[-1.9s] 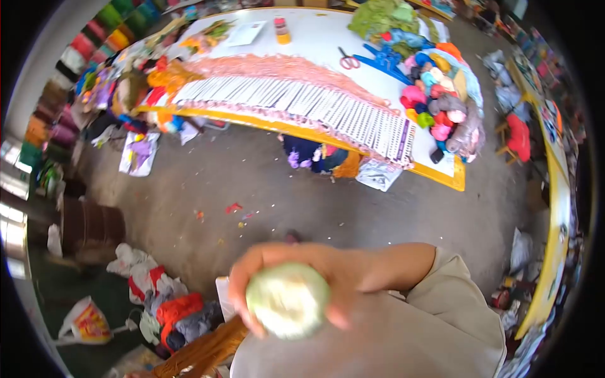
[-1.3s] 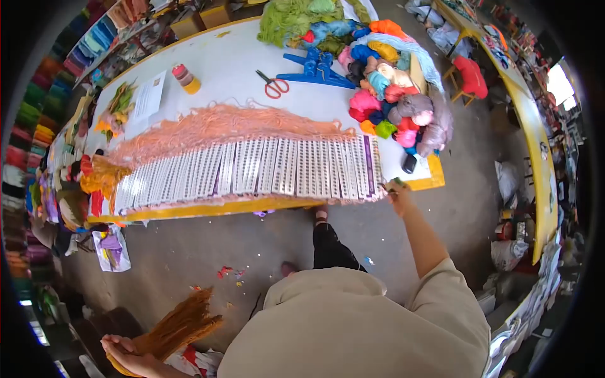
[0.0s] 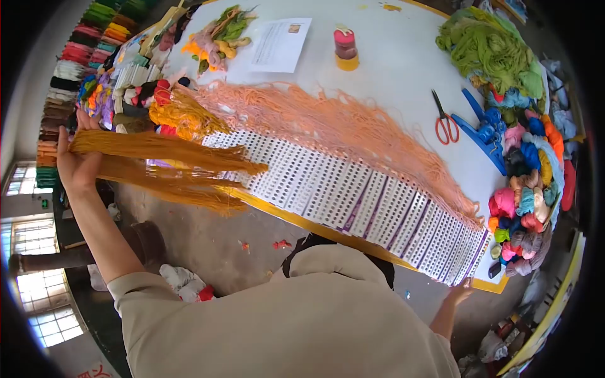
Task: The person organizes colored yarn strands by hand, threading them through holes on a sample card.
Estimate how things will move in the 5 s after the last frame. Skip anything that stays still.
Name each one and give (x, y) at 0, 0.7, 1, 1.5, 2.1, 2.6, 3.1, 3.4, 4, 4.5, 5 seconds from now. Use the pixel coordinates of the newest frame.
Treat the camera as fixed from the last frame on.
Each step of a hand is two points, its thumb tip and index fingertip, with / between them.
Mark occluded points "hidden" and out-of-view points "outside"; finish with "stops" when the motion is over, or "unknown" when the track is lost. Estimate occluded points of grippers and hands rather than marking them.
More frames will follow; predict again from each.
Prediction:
mustard yarn bundle: (151, 163) (155, 146) (139, 132) (157, 117) (164, 114) (194, 120) (197, 115) (197, 113) (179, 108) (158, 116) (146, 126)
mustard yarn strand: hidden hidden hidden hidden hidden (275, 140) (278, 140) (277, 139) (219, 118) hidden hidden
left hand: (64, 129)/(79, 112) (147, 131)/(165, 124) (137, 128)/(165, 119) (163, 116)/(174, 117) (174, 112)/(182, 111) (240, 131)/(240, 134) (234, 126)/(236, 126) (237, 127)/(240, 128) (160, 88)/(165, 90) (163, 117)/(181, 115) (154, 131)/(163, 129)
right hand: (468, 277)/(469, 280) (327, 259)/(331, 254) (163, 144)/(163, 134) (170, 125)/(170, 126) (342, 162)/(351, 150) (245, 130)/(247, 129) (244, 129)/(250, 126) (245, 132)/(251, 126) (246, 126)/(249, 129) (178, 130)/(180, 126) (161, 136)/(162, 137)

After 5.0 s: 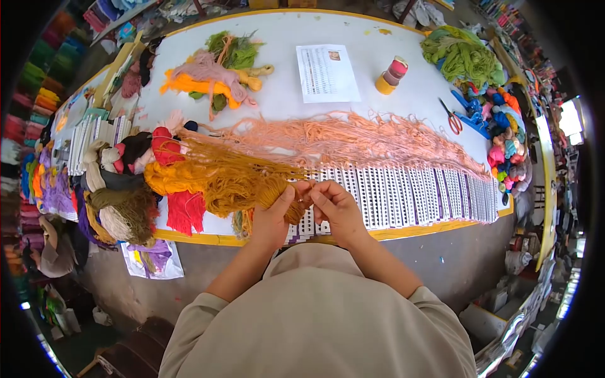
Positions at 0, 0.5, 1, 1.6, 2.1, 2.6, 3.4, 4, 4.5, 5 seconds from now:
mustard yarn bundle: (251, 187) (244, 195) (254, 181) (275, 161) (269, 165) (232, 171) (263, 169) (256, 166) (264, 157) (261, 171)
mustard yarn strand: hidden hidden hidden hidden (334, 169) (377, 191) (366, 172) (296, 168) hidden hidden
left hand: (289, 190)/(303, 184) (288, 197)/(302, 195) (296, 179)/(304, 181) (319, 164)/(321, 162) (302, 161)/(313, 166) (253, 169)/(259, 168) (306, 170)/(308, 172) (242, 152)/(243, 154) (280, 148)/(298, 147) (306, 168)/(314, 163)
right hand: (314, 195)/(310, 196) (300, 206)/(300, 203) (314, 191)/(311, 194) (332, 170)/(329, 170) (349, 165)/(348, 168) (407, 176)/(408, 168) (322, 176)/(323, 174) (318, 183)/(321, 179) (315, 166)/(313, 162) (320, 175)/(316, 176)

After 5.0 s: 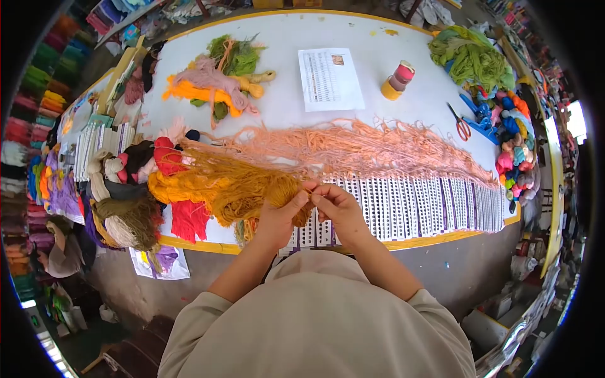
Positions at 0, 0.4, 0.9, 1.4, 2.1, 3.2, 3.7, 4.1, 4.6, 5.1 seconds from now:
mustard yarn bundle: (255, 194) (263, 191) (243, 184) (270, 185) (272, 184) (274, 198) (277, 202) (248, 187) (277, 187) (283, 184)
mustard yarn strand: hidden hidden (433, 199) (389, 175) (390, 195) hidden hidden hidden hidden hidden
left hand: (301, 191)/(311, 185) (299, 184)/(311, 186) (270, 179)/(277, 179) (325, 182)/(324, 188) (332, 195)/(334, 196) (315, 194)/(329, 186) (305, 198)/(316, 199) (249, 182)/(258, 176) (332, 182)/(331, 188) (336, 181)/(335, 183)
right hand: (316, 198)/(312, 198) (336, 191)/(331, 192) (416, 185)/(414, 180) (333, 184)/(334, 182) (331, 186)/(331, 184) (329, 206)/(327, 202) (366, 200)/(366, 204) (467, 188)/(467, 181) (340, 179)/(341, 177) (340, 177)/(342, 176)

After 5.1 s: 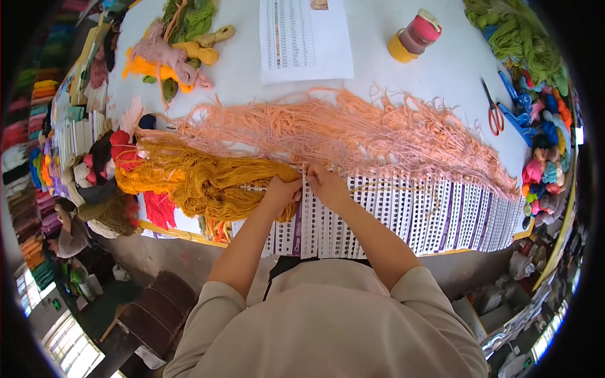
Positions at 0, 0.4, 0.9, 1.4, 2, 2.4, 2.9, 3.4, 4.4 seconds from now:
mustard yarn bundle: (232, 187) (228, 186) (226, 190) (206, 214) (183, 254) (180, 258) (185, 250) (191, 233) (220, 187)
mustard yarn strand: (388, 187) (384, 187) (382, 197) (372, 229) (346, 263) (346, 263) (346, 263) hidden hidden
left hand: (303, 180)/(302, 183) (295, 177)/(295, 181) (302, 193)/(301, 195) (269, 226)/(273, 232) (222, 266)/(255, 257) (223, 275)/(257, 256) (234, 261)/(260, 246) (245, 238)/(267, 230) (300, 181)/(300, 188)
right hand: (309, 177)/(313, 174) (311, 178)/(314, 174) (310, 190)/(307, 183) (291, 228)/(289, 223) (281, 256)/(284, 245) (249, 271)/(248, 266) (256, 266)/(256, 262) (269, 265)/(266, 265) (308, 181)/(311, 178)

